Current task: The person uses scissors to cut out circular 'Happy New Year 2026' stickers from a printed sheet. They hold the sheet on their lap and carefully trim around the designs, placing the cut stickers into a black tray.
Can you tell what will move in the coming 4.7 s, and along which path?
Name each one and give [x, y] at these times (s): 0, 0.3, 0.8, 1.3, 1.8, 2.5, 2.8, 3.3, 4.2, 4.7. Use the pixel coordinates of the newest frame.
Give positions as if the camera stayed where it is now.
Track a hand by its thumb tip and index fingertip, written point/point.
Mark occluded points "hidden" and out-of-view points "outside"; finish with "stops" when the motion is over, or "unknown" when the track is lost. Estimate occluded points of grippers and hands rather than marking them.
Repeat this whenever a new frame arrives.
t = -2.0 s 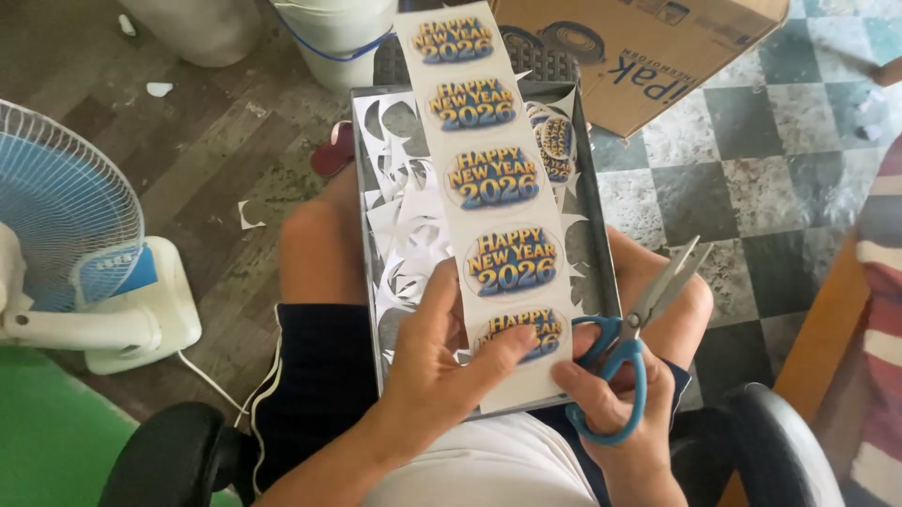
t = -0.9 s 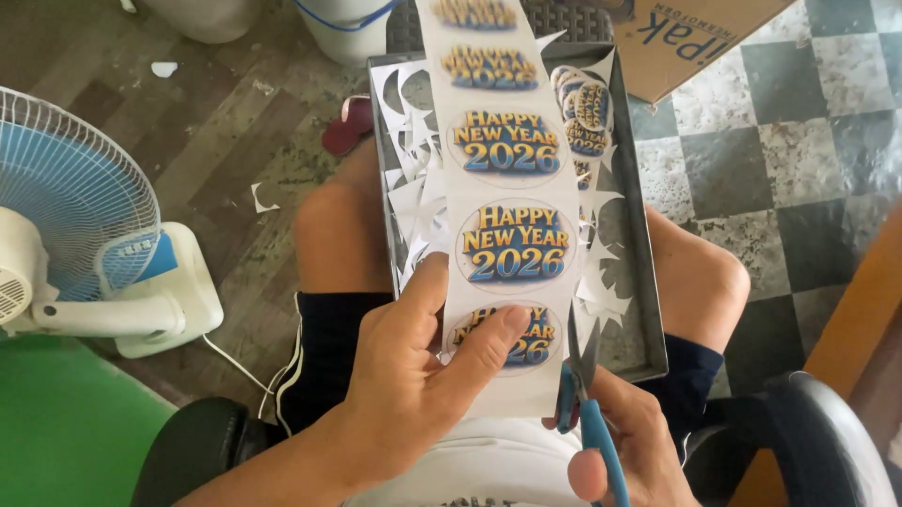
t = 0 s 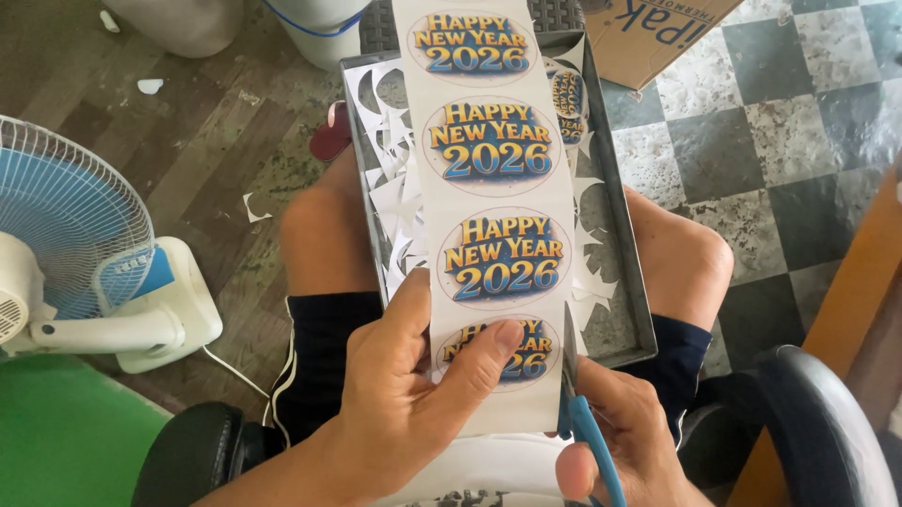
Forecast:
blue-handled scissors: [574, 397] [571, 396] [575, 398] [572, 403] [588, 397] [591, 400] [597, 393] [582, 378] [588, 385] [605, 384]
strip of printed New Year stickers: [493, 193] [491, 193] [505, 197] [528, 206] [538, 206] [560, 195] [559, 195] [556, 197] [573, 204] [600, 236]
round New Year sticker: [498, 352] [495, 353] [497, 358] [496, 375] [510, 371] [505, 379] [506, 380] [502, 376] [501, 396] [494, 408]
left hand: [508, 334]/[501, 282] [503, 329]/[494, 287] [504, 336]/[491, 303] [515, 356]/[487, 329] [522, 353]/[501, 326] [526, 363]/[470, 351] [524, 360]/[495, 324] [518, 369]/[501, 215] [510, 389]/[529, 231] [503, 402]/[540, 239]
right hand: [583, 463]/[531, 408] [574, 463]/[546, 425] [576, 464]/[574, 438] [572, 481]/[499, 355] [604, 477]/[569, 411] [611, 487]/[596, 427] [617, 474]/[584, 410] [608, 461]/[573, 390] [622, 479]/[614, 409] [642, 464]/[622, 407]

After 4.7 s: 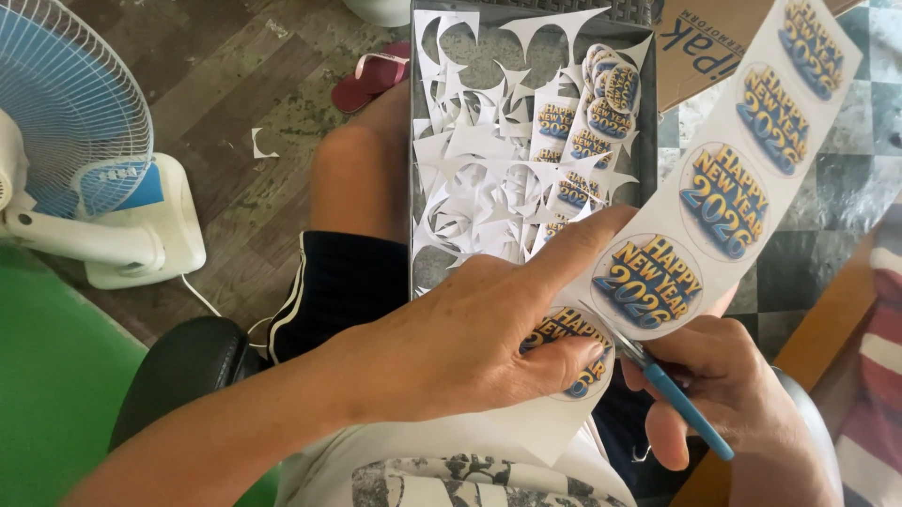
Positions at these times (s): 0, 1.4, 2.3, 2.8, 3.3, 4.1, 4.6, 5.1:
blue-handled scissors: [641, 361] [628, 367] [587, 299] [597, 319] [620, 328] stops
strip of printed New Year stickers: [719, 201] [715, 251] [653, 200] [757, 259] [788, 282] [693, 206] [772, 245] [752, 269]
round New Year sticker: [567, 352] [552, 373] [568, 230] [565, 263] [580, 276] [582, 291] [585, 298] [580, 302]
left hand: [580, 346]/[641, 200] [570, 378]/[640, 243] [560, 238]/[549, 190] [566, 263]/[549, 262] [578, 275]/[561, 281] [583, 286]/[575, 285] [583, 290]/[568, 295] [572, 296]/[559, 302]
right hand: [680, 432]/[645, 388] [666, 444]/[634, 397] [595, 346]/[547, 320] [605, 376]/[558, 340] [628, 387]/[582, 363] [663, 396]/[571, 363] [654, 400]/[580, 354] [640, 407]/[593, 360]

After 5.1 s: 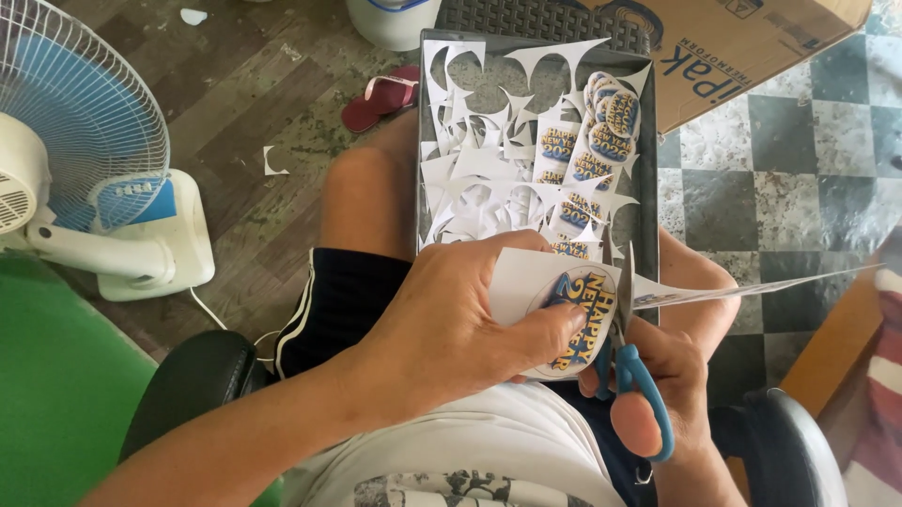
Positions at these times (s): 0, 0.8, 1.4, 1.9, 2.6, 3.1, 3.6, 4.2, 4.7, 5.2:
blue-handled scissors: [622, 345] [624, 347] [627, 350] [618, 356] [630, 357] [628, 362] [627, 365] [633, 371] [628, 304] [584, 326]
strip of printed New Year stickers: [740, 290] [711, 247] [698, 294] [679, 298] [563, 251] [546, 252] [533, 255] [529, 260] hidden hidden
round New Year sticker: [578, 320] [573, 328] [573, 335] [568, 341] [553, 350] [551, 365] [546, 372] [539, 382] [581, 250] [527, 278]
left hand: [570, 314]/[558, 319] [567, 321]/[565, 327] [565, 328]/[570, 331] [557, 336]/[552, 337] [535, 346]/[498, 346] [536, 363]/[519, 369] [533, 374]/[527, 380] [533, 387]/[495, 378] [539, 256]/[562, 210] [559, 270]/[545, 301]
right hand: [637, 423]/[593, 377] [648, 432]/[608, 381] [649, 430]/[614, 383] [643, 447]/[622, 400] [656, 442]/[629, 391] [660, 455]/[609, 360] [661, 454]/[598, 349] [662, 451]/[629, 389] [663, 391]/[581, 340] [576, 387]/[549, 345]

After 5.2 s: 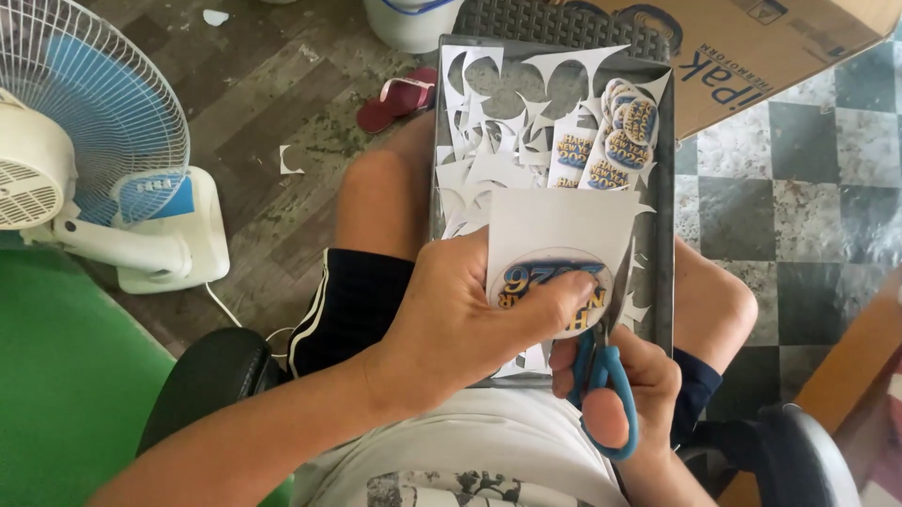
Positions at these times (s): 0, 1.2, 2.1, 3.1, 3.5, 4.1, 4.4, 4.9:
blue-handled scissors: [603, 338] [640, 367] [641, 376] [632, 383] [625, 386] [605, 355] [610, 353] [617, 361]
round New Year sticker: [552, 293] [566, 334] [558, 342] [563, 359] [560, 359] [552, 304] [553, 321] [553, 325]
left hand: [586, 286]/[570, 317] [593, 331]/[582, 366] [573, 346]/[538, 359] [571, 370]/[580, 387] [573, 371]/[575, 385] [589, 295]/[571, 309] [575, 314]/[563, 323] [571, 317]/[542, 328]
right hand: [595, 400]/[566, 355] [654, 467]/[613, 407] [653, 469]/[619, 406] [647, 491]/[623, 413] [637, 497]/[634, 423] [612, 427]/[563, 372] [618, 442]/[568, 362] [615, 449]/[595, 404]

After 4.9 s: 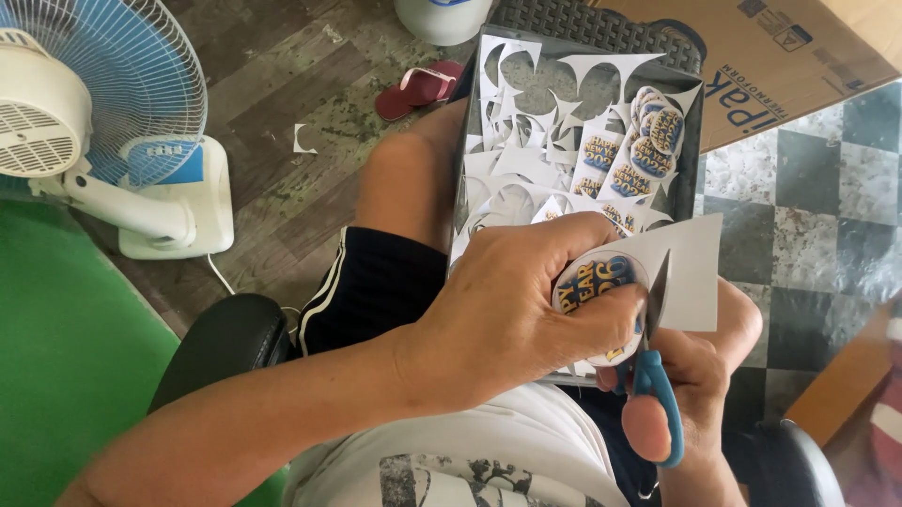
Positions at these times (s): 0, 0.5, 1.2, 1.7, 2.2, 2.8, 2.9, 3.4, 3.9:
blue-handled scissors: [647, 349] [650, 352] [641, 353] [643, 354] [627, 356] [632, 378] [632, 385] [645, 373] [645, 354]
round New Year sticker: [600, 303] [599, 308] [593, 319] [588, 321] [589, 311] [595, 317] [597, 318] [602, 342] [602, 343]
left hand: [620, 296]/[588, 305] [616, 301]/[572, 311] [609, 295]/[571, 309] [601, 301]/[552, 304] [610, 278]/[572, 295] [624, 285]/[599, 303] [625, 289]/[597, 306] [628, 314]/[605, 331] [624, 313]/[594, 324]
right hand: [648, 429]/[615, 393] [660, 428]/[631, 412] [646, 424]/[623, 400] [643, 428]/[631, 403] [634, 419]/[591, 382] [663, 428]/[582, 395] [662, 439]/[586, 396] [669, 445]/[621, 427] [650, 426]/[612, 379]

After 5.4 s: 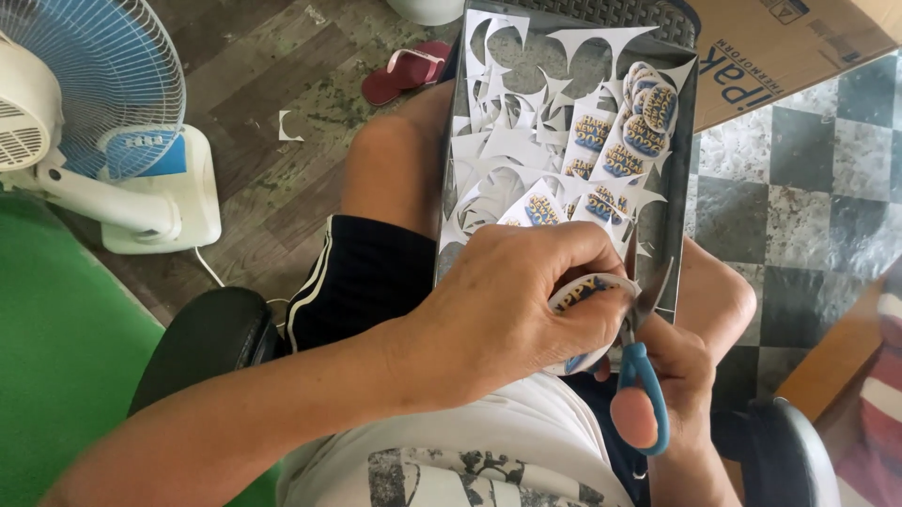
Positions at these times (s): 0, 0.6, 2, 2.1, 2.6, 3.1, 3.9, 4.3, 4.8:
blue-handled scissors: [631, 338] [630, 340] [637, 303] [632, 296] [648, 307] [654, 305] [677, 290] [713, 242] [713, 240]
strip of printed New Year stickers: [540, 208] [540, 208] [540, 208] [540, 208] [540, 208] [638, 210] [700, 191] [693, 121] [737, 86]
round New Year sticker: [589, 321] [591, 322] [583, 309] [585, 302] [635, 184] [681, 103] hidden hidden hidden
left hand: [620, 294]/[607, 302] [605, 297]/[600, 308] [626, 284]/[610, 301] [623, 279]/[632, 259] [644, 157]/[646, 155] [537, 266]/[534, 191] [576, 211]/[574, 172] [580, 212]/[566, 164] [598, 283]/[610, 266]
right hand: [637, 418]/[609, 377] [626, 417]/[599, 375] [711, 325]/[587, 361] [702, 306]/[583, 338] [697, 328]/[601, 334] [691, 326]/[598, 330] [622, 307]/[623, 290] [643, 245]/[658, 267] [635, 268]/[660, 247]

